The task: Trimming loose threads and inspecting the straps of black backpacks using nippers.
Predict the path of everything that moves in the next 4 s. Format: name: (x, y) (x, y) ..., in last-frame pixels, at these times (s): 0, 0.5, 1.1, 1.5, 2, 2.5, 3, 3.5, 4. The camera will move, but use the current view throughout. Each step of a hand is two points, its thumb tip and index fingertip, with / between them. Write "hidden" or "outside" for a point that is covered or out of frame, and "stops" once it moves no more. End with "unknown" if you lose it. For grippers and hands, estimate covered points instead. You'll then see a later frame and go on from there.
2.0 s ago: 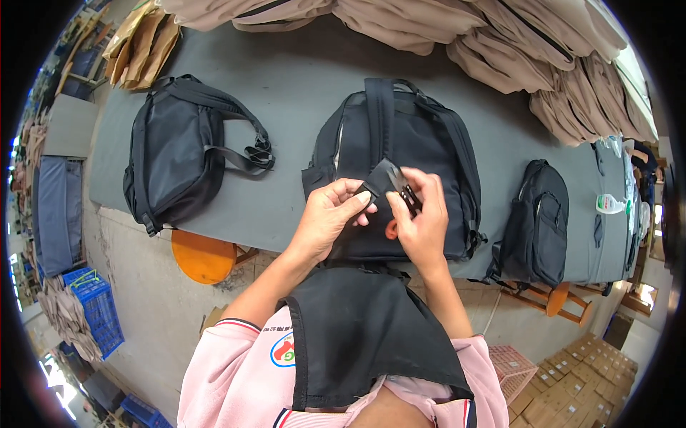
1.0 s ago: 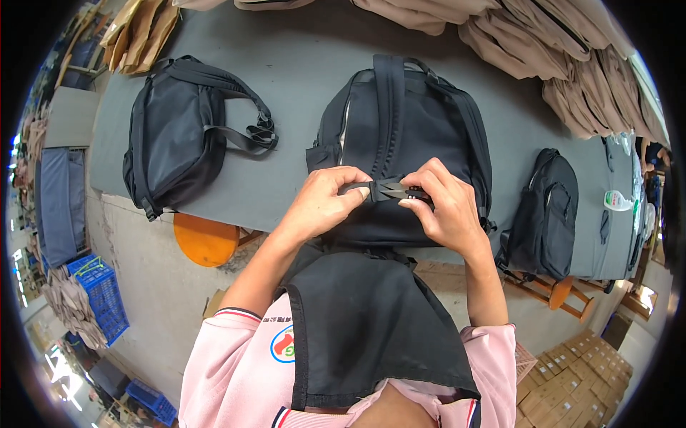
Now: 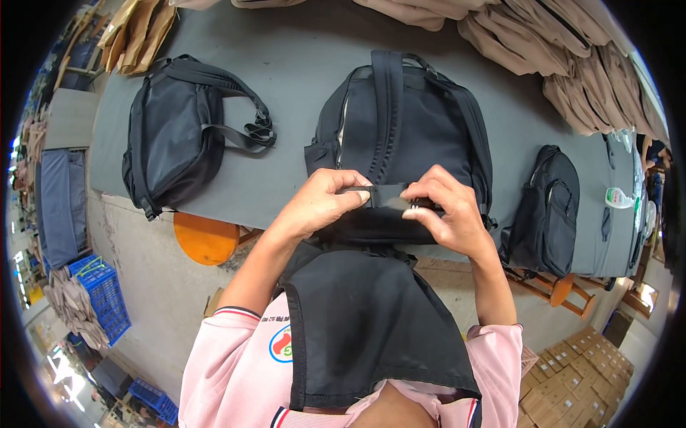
black backpack: (402, 144) (401, 146) (403, 146) (407, 147) (399, 150) (397, 147) (396, 150) (396, 154) (430, 172)
thread nippers with orange cord: (412, 202) (404, 203) (417, 202) (422, 183) (357, 208) (371, 204) (403, 160) (374, 231) (411, 274)
left hand: (365, 197)/(370, 196) (371, 202)/(376, 203) (377, 194)/(381, 193) (330, 114)/(343, 128) (346, 39)/(359, 43) (333, 126)/(314, 99) (316, 102)/(292, 80) (343, 208)/(344, 192) (415, 218)/(420, 208)
right hand: (411, 211)/(412, 195) (412, 208)/(411, 194) (411, 207)/(416, 193) (402, 181)/(408, 173) (362, 214)/(358, 190) (370, 208)/(369, 191) (404, 168)/(407, 155) (369, 231)/(370, 219) (408, 262)/(432, 249)

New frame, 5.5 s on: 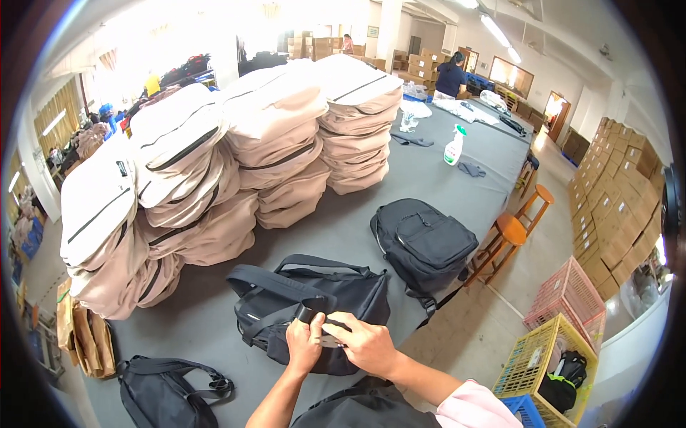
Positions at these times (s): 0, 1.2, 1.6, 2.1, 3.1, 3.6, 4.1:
black backpack: (316, 310) (307, 325) (313, 327) (315, 330) (314, 316) (309, 321) (305, 323)
thread nippers with orange cord: (330, 340) (348, 344) (389, 328) (381, 304) (383, 311) (363, 311) (362, 310)
left hand: (321, 315)/(319, 319) (327, 337)/(322, 340) (304, 381)/(297, 372) (354, 305)/(347, 294) (347, 296)/(345, 293) (342, 299)/(336, 298) (342, 300)/(334, 301)
right hand: (344, 338)/(330, 324) (359, 346)/(348, 337) (380, 329)/(382, 324) (367, 306)/(385, 299) (375, 317)/(378, 303) (370, 316)/(364, 303) (368, 315)/(364, 303)

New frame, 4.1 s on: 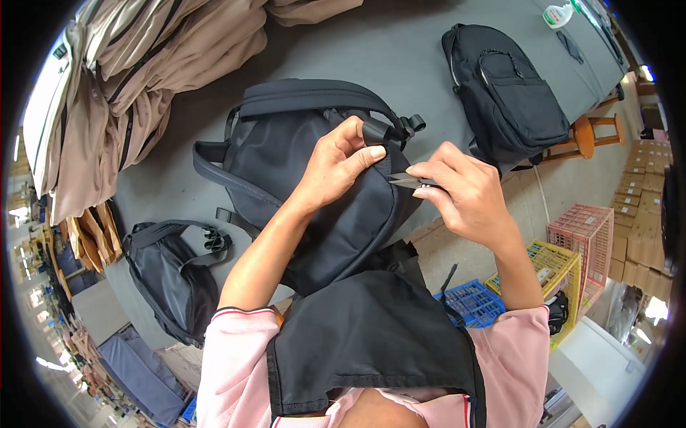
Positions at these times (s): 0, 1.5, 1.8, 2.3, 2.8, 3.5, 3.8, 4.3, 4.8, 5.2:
black backpack: (316, 182) (306, 189) (291, 200) (282, 209) (288, 208) (290, 200) stops
thread nippers with orange cord: (415, 182) (389, 211) (447, 200) (403, 162) (391, 143) (420, 175) (414, 178) (403, 180) (414, 184) (415, 177)
left hand: (383, 151)/(371, 148) (307, 140)/(331, 154) (352, 185)/(347, 205) (348, 202)/(342, 209) (386, 203)/(364, 205) (392, 206)/(378, 182) (386, 209)/(376, 184) (385, 211)/(377, 186) (389, 206)/(377, 181) (392, 203)/(377, 185)
right hand: (422, 192)/(422, 173) (396, 220)/(390, 205) (427, 192)/(423, 177) (381, 179)/(387, 176) (372, 152)/(378, 167) (419, 183)/(420, 162) (416, 185)/(414, 165) (401, 192)/(398, 175) (409, 191)/(411, 172) (409, 185)/(413, 168)

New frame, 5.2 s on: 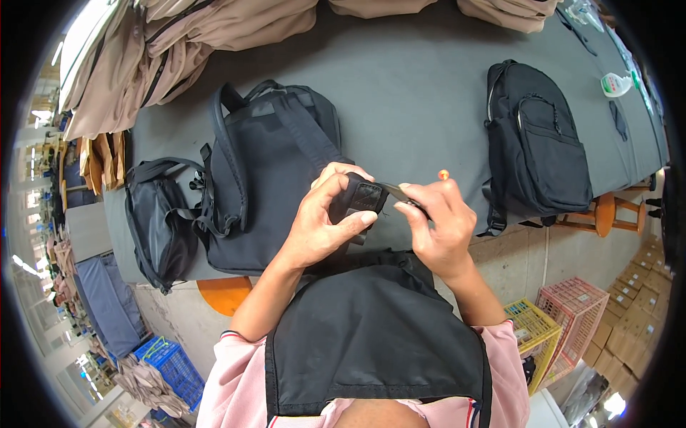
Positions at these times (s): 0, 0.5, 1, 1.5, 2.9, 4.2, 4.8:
black backpack: (275, 179) (279, 177) (276, 178) (277, 179) (277, 178) (274, 178) (295, 156)
thread nippers with orange cord: (407, 199) (406, 201) (406, 201) (415, 201) (412, 203) (409, 204) (428, 180)
left hand: (374, 218)/(367, 195) (373, 212)/(370, 188) (375, 211)/(371, 189) (380, 207)/(371, 188) (385, 200)/(375, 176) (385, 205)/(382, 186) (304, 194)/(298, 178)
right hand: (400, 205)/(407, 189) (408, 210)/(413, 191) (402, 206)/(411, 188) (411, 206)/(421, 190) (401, 208)/(413, 183) (404, 205)/(408, 187) (416, 181)/(419, 173)

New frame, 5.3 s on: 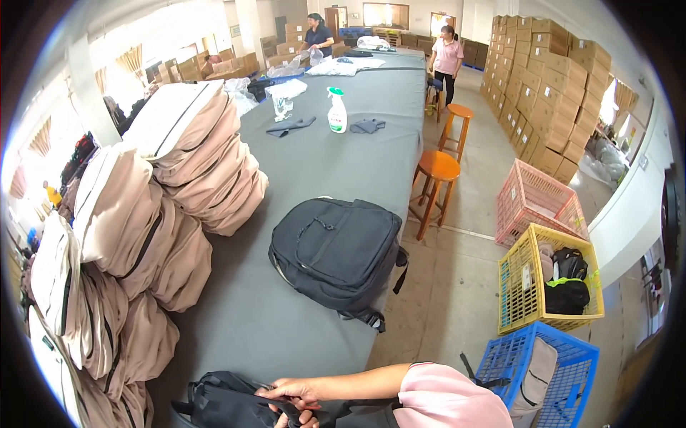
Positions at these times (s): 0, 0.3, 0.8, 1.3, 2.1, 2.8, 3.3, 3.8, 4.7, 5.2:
black backpack: (236, 402) (237, 423) outside outside (238, 426) (250, 426) (249, 427) (238, 427) stops
thread nippers with orange cord: (274, 394) (258, 390) (284, 357) (274, 373) (303, 348) (312, 369) (307, 351) (288, 353) (302, 366) (304, 365)
left hand: (282, 410)/(300, 403) (285, 415)/(282, 407) (275, 395)/(267, 388) (272, 397)/(265, 387) (252, 357)/(249, 348) (275, 373)/(272, 369) (282, 376)/(278, 369) (281, 377)/(285, 369) (288, 379)/(287, 369) (289, 379)/(286, 369)
right hand: (258, 395)/(261, 403) (254, 401)/(245, 395) (272, 367)/(271, 365) (281, 376)/(268, 372) (286, 358)/(281, 350) (305, 371)/(302, 369) (303, 359)/(299, 359) (291, 357)/(279, 346) (301, 371)/(295, 362) (302, 367)/(298, 360)

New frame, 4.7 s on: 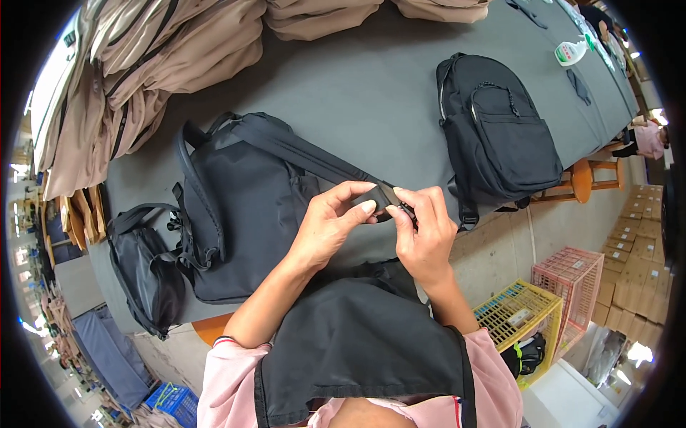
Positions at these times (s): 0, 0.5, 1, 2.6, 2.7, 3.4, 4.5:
black backpack: (252, 209) (253, 208) (250, 209) (249, 217) (249, 215) (250, 235) (249, 242)
thread nippers with orange cord: (402, 205) (405, 207) (393, 188) (322, 263) (322, 261) (342, 286) (318, 293)
left hand: (372, 204)/(378, 189) (373, 204)/(377, 188) (365, 180)/(362, 178) (313, 226)/(319, 220) (312, 225)/(318, 218) (323, 238)/(300, 236) (313, 230)/(295, 239)
right hand: (392, 208)/(401, 194) (399, 206)/(407, 195) (375, 196)/(378, 191) (309, 268)/(323, 241) (305, 269)/(324, 239) (305, 290)/(321, 276) (324, 306)/(325, 293)

